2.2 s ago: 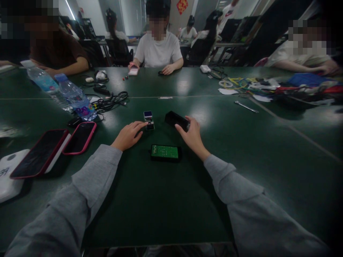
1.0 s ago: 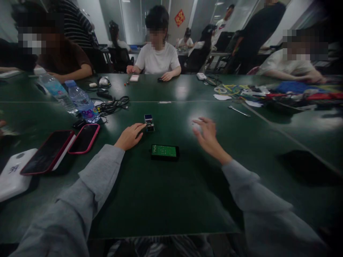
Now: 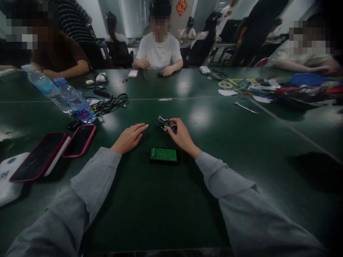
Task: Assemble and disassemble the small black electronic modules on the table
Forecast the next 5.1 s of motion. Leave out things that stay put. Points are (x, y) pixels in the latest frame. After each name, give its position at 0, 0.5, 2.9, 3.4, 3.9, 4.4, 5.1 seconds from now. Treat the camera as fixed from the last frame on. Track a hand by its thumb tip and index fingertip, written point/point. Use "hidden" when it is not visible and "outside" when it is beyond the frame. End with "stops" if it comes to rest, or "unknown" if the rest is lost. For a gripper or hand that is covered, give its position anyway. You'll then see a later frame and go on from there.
black module casing: (316, 170) (316, 170) hidden (252, 141) (177, 129) (177, 131) (176, 131)

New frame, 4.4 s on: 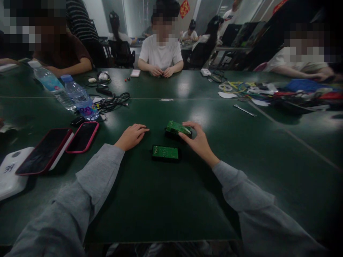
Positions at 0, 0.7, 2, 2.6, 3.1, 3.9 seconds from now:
black module casing: (178, 131) (177, 131) (167, 140) (165, 135) (163, 133) (163, 132)
black module with green circuit board: (166, 153) (166, 153) (166, 151) (164, 144) (162, 142) (162, 142)
left hand: (145, 134)/(149, 130) (145, 134)/(150, 130) (161, 160)/(162, 126) (162, 153)/(155, 123) (160, 153)/(149, 121) (160, 152)/(150, 121)
right hand: (181, 134)/(184, 126) (181, 134)/(182, 126) (177, 145)/(170, 134) (172, 155)/(174, 126) (169, 152)/(171, 125) (184, 129)/(180, 128)

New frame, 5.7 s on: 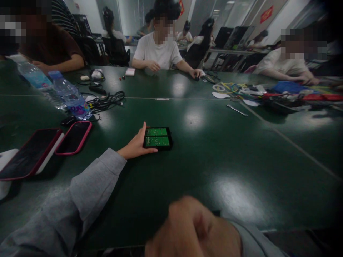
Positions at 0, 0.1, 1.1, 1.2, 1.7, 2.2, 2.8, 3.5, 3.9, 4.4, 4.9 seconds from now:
right hand: (193, 252)/outside (166, 171)/(153, 169) (163, 154)/(166, 125) (163, 154)/(166, 125) (162, 151)/(167, 124) (161, 151)/(167, 125) (161, 149)/(168, 122) (162, 146)/(167, 123) (162, 145)/(168, 122) (161, 145)/(170, 121) unknown

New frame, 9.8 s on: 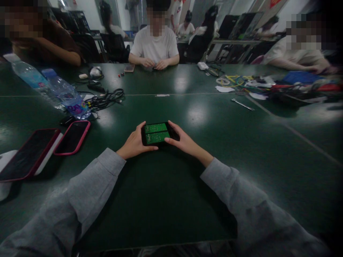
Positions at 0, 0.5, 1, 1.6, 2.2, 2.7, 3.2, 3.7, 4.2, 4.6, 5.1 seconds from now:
black module casing: (156, 128) (157, 128) (157, 128) (157, 129) (160, 132) (164, 127) stops
left hand: (157, 150)/(147, 122) (157, 150)/(147, 122) (157, 149)/(149, 123) (157, 149)/(149, 124) (156, 154)/(153, 127) (156, 150)/(152, 122) (153, 139)/(156, 126) (151, 137)/(152, 125) stops
right hand: (166, 141)/(168, 120) (166, 141)/(167, 121) (166, 141)/(167, 121) (166, 142)/(168, 121) (167, 157)/(165, 122) (166, 147)/(169, 122) (164, 149)/(170, 120) (166, 152)/(170, 121) (165, 148)/(170, 123) stops

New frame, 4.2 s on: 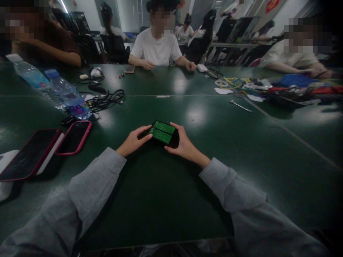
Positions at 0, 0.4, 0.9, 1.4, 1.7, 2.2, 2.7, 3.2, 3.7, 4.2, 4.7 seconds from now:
black module casing: (165, 127) (165, 127) (164, 127) (164, 128) (165, 127) (163, 126) (161, 126) (163, 127) (162, 126) (164, 121) (156, 112)
black module with green circuit board: (161, 136) (161, 136) (161, 136) (160, 136) (160, 136) (155, 132) (152, 130) (154, 131) (153, 129) (152, 131) (154, 134)
left hand: (151, 137)/(153, 125) (152, 138)/(153, 126) (152, 136)/(152, 125) (152, 135)/(152, 125) (154, 130)/(153, 123) (154, 122)/(154, 118) (154, 115)/(156, 115) (161, 117)/(161, 113) (154, 117)/(156, 115) (152, 116)/(154, 114) (148, 113)/(147, 108)
right hand: (166, 148)/(171, 123) (167, 148)/(169, 124) (165, 148)/(170, 123) (164, 150)/(170, 122) (164, 149)/(171, 123) (157, 150)/(166, 125) (153, 143)/(162, 122) (155, 141)/(166, 121) (160, 135)/(164, 122) (165, 128)/(171, 117) (155, 117)/(157, 108)

